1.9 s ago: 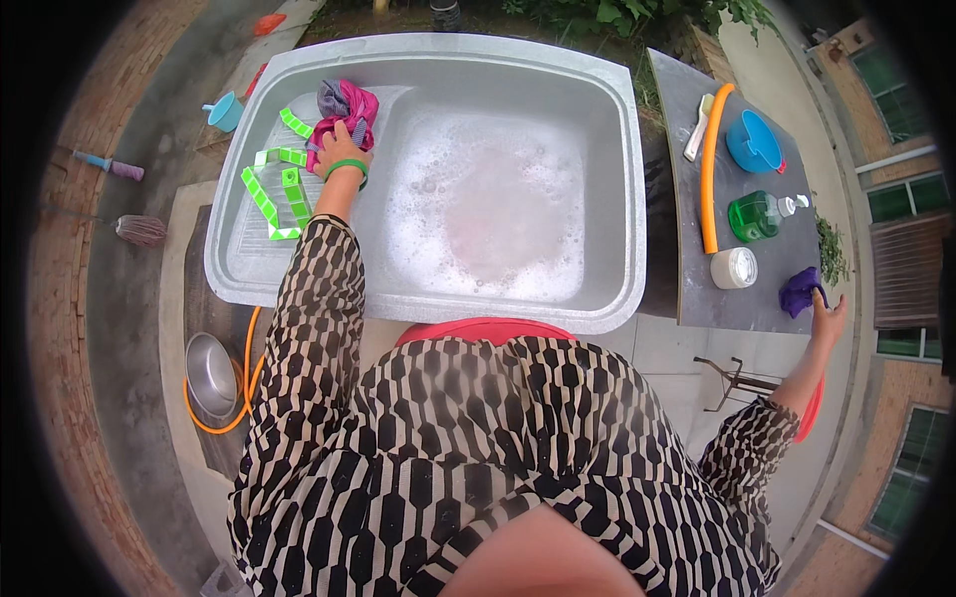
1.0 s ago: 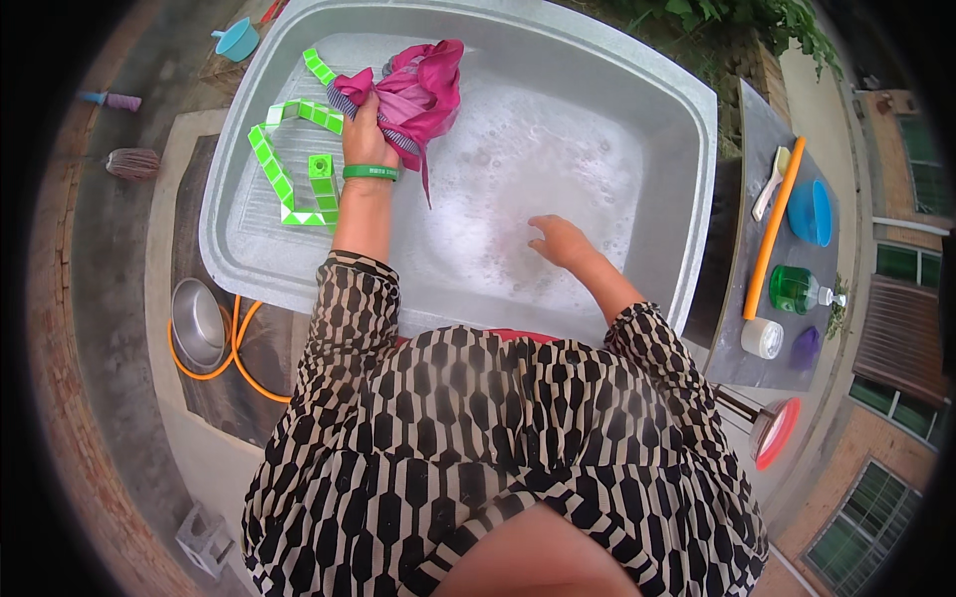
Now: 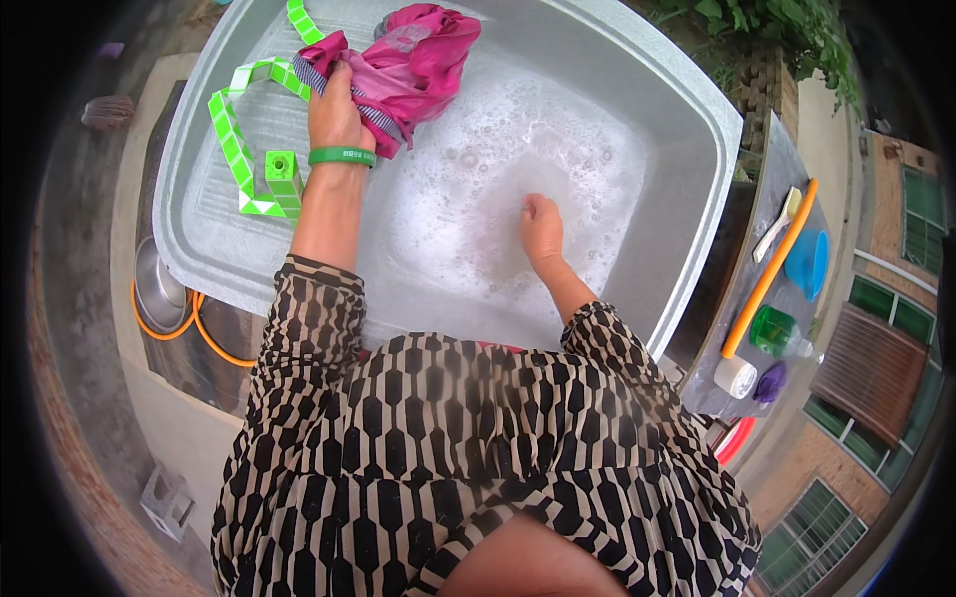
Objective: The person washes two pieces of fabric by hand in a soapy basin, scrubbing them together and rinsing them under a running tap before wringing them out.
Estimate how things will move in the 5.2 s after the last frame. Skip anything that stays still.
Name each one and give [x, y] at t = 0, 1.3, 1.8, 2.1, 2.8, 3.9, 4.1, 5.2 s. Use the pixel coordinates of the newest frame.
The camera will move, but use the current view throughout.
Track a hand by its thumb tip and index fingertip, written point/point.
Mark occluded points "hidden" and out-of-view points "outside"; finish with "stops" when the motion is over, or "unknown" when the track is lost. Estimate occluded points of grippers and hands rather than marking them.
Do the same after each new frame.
right hand: [525, 212]/[526, 201] [528, 218]/[533, 188] [472, 275]/[456, 257] [453, 217]/[448, 196] [469, 276]/[444, 249] [517, 303]/[515, 271] [542, 324]/[544, 295] [584, 333]/[586, 324]

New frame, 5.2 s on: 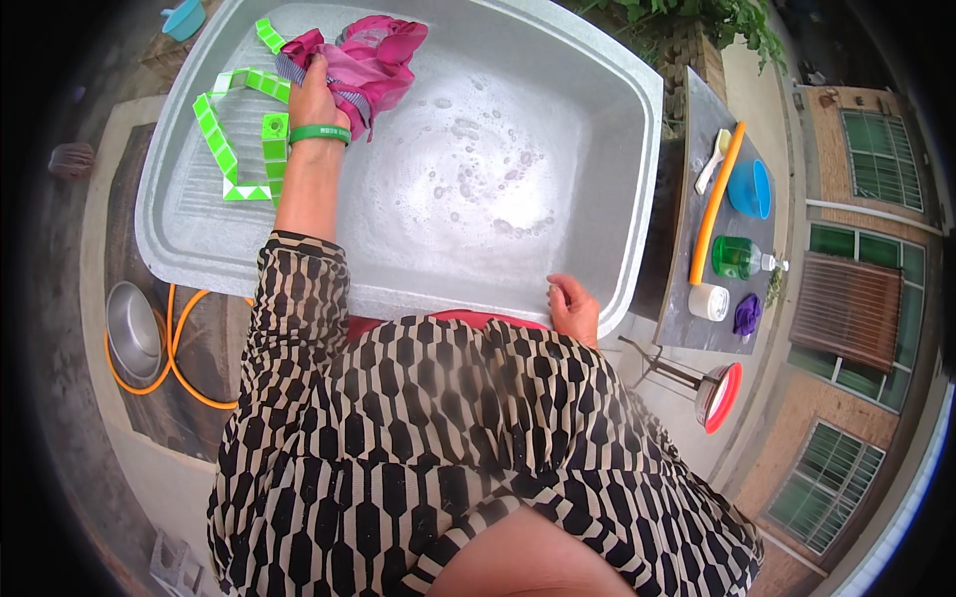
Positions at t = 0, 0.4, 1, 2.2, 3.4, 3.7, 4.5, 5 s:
right hand: [553, 291]/[553, 282] [556, 289]/[554, 281] [558, 289]/[556, 281] [559, 289]/[557, 281] [560, 285]/[556, 279] [560, 279]/[556, 273] [574, 183]/[576, 157] outside

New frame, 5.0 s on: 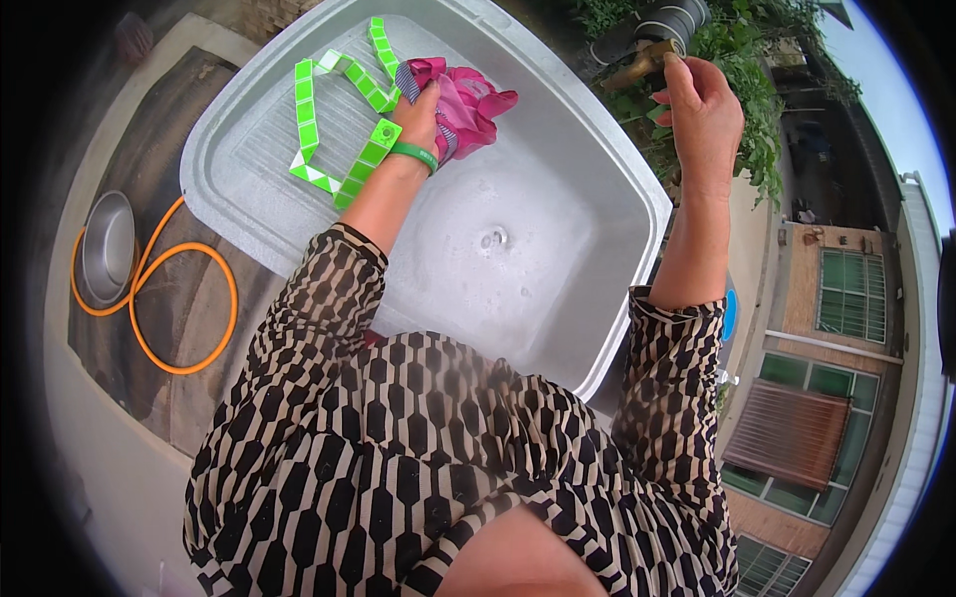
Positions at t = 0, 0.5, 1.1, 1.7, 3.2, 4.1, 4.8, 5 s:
pink cloth with striped panel: [460, 104] [458, 104] [461, 106] [463, 111] [498, 138] [493, 181] [532, 175] [519, 171]
brass tap handle: [666, 52] [685, 61] [706, 70] stops
left hand: [437, 78]/[435, 71] [431, 78]/[428, 71] [432, 78]/[429, 70] [432, 82]/[433, 77] [506, 117]/[508, 121] [503, 137]/[517, 156] [519, 125]/[529, 130] [501, 121]/[512, 123]
right hand: [674, 59]/[682, 64] [707, 89]/[700, 66] [553, 208]/[552, 195] [538, 286]/[547, 269] [514, 141]/[526, 127] [500, 169]/[513, 165] [550, 145]/[527, 139] [550, 153]/[553, 138]

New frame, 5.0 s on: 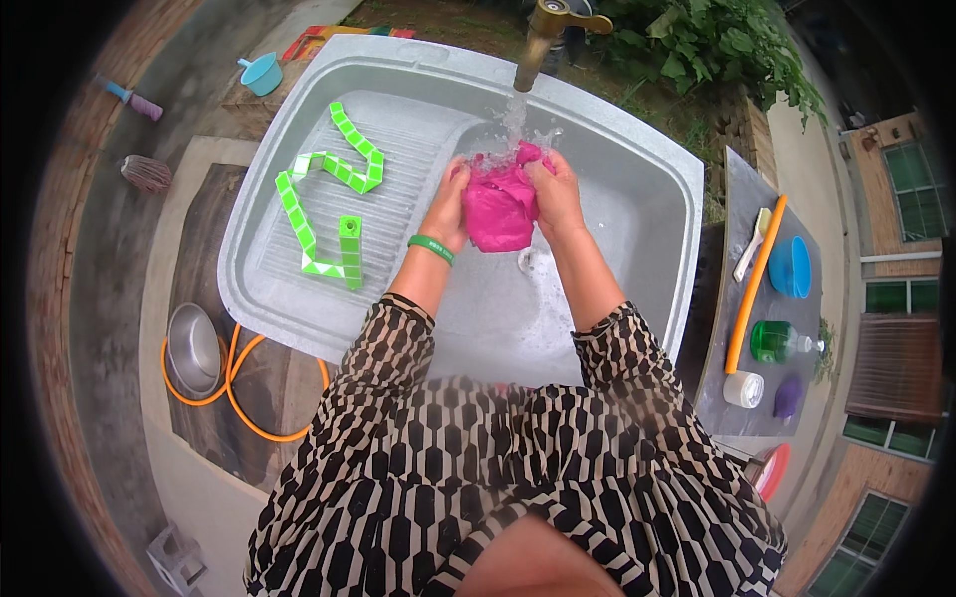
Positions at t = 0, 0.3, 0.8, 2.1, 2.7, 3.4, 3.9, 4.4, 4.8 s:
pink cloth with striped panel: [500, 200] [473, 204] [492, 220] [480, 208] [499, 207] [470, 210] [455, 208] [501, 223] [522, 215]
brass tap handle: [583, 19] [583, 19] [583, 19] [583, 19] [583, 19] [535, 31] [528, 58] [516, 35] [516, 35]
left hand: [461, 164]/[479, 158] [462, 160]/[502, 163] [475, 162]/[496, 162] [460, 163]/[485, 164] [470, 179]/[491, 174] [420, 186]/[460, 177] [407, 187]/[443, 178] [465, 200]/[472, 184] [454, 188]/[482, 183]
right hand: [522, 171]/[520, 155] [472, 207]/[467, 171] [486, 167]/[479, 160] [455, 196]/[457, 180] [531, 143]/[508, 156] [565, 30]/[507, 11] [550, 54]/[555, 38] [528, 206]/[517, 202] [551, 221]/[550, 189]

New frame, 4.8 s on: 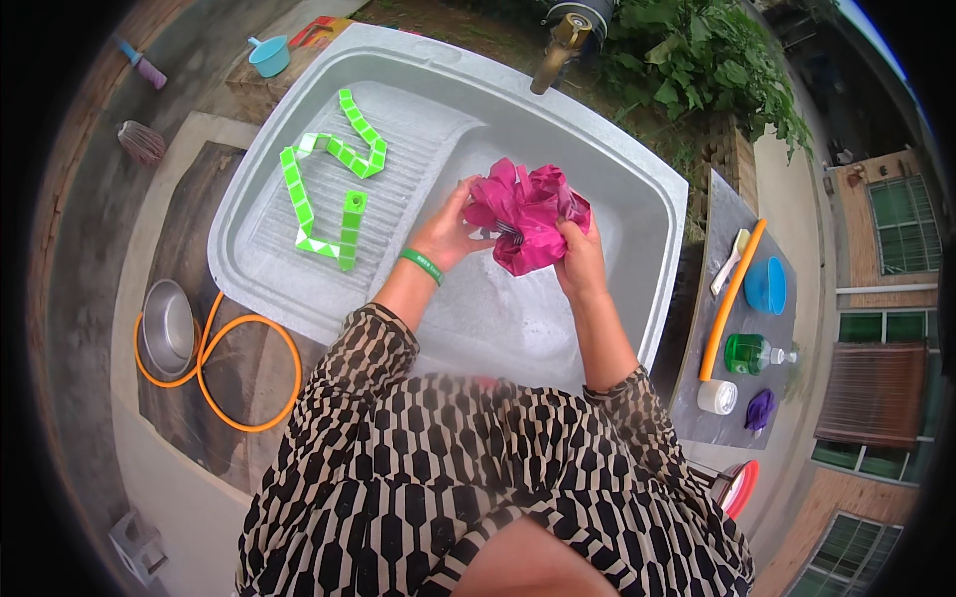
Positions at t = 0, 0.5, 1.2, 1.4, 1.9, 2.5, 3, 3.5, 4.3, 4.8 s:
pink cloth with striped panel: [527, 215] [477, 239] [523, 229] [541, 226] [553, 234] [678, 184] [674, 145] [668, 103] [598, 164] [535, 203]
left hand: [462, 180]/[488, 179] [511, 202]/[530, 195] [506, 194]/[525, 202] [491, 199]/[512, 201] [510, 215]/[518, 199] [424, 177]/[422, 169] [512, 229]/[493, 170] [640, 155]/[647, 137] [570, 106]/[608, 108] [464, 163]/[495, 162]
right hand: [556, 222]/[557, 191] [476, 247]/[482, 212] [532, 196]/[521, 204] [582, 198]/[558, 193] [591, 226]/[589, 207] [847, 156]/[851, 141] unknown

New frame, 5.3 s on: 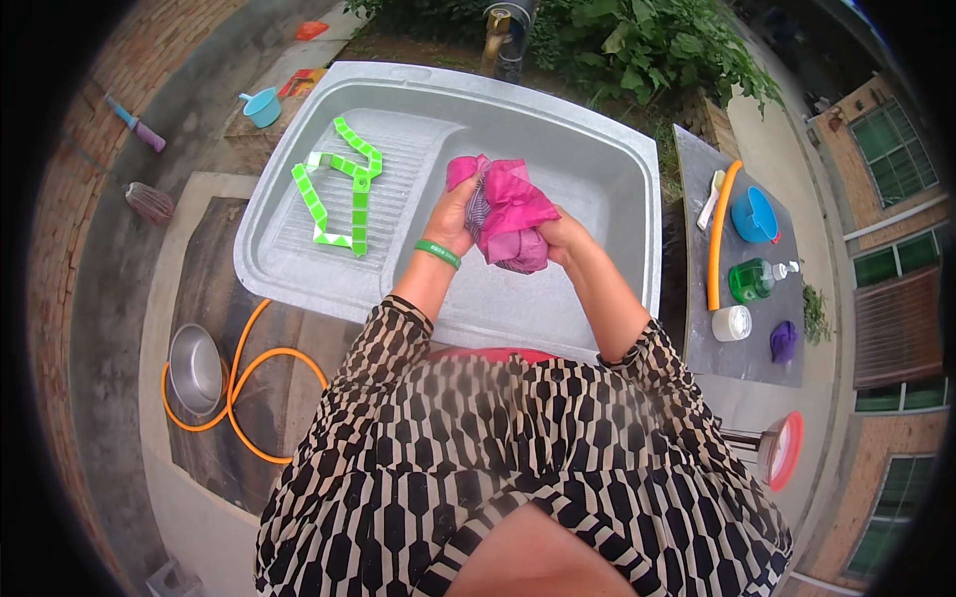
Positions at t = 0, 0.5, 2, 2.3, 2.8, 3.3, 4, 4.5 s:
pink cloth with striped panel: [505, 212] [477, 211] [496, 181] [510, 173] [496, 176] [501, 145] [482, 166] [504, 170]
brass tap handle: [497, 22] [497, 22] [497, 22] [497, 22] [497, 22] [524, 8] [547, 25] [547, 25]
left hand: [481, 174]/[491, 164] [469, 169]/[474, 170] [493, 143]/[488, 122] [469, 138]/[483, 120] [457, 129]/[473, 120] [461, 96]/[475, 89] [459, 111]/[465, 110] [482, 136]/[470, 114]
right hand: [516, 200]/[504, 201] [477, 225]/[486, 181] [488, 199]/[511, 145] [516, 179]/[501, 177] [515, 154]/[504, 163] [502, 12]/outside [467, 167]/[458, 153] [497, 179]/[497, 181]

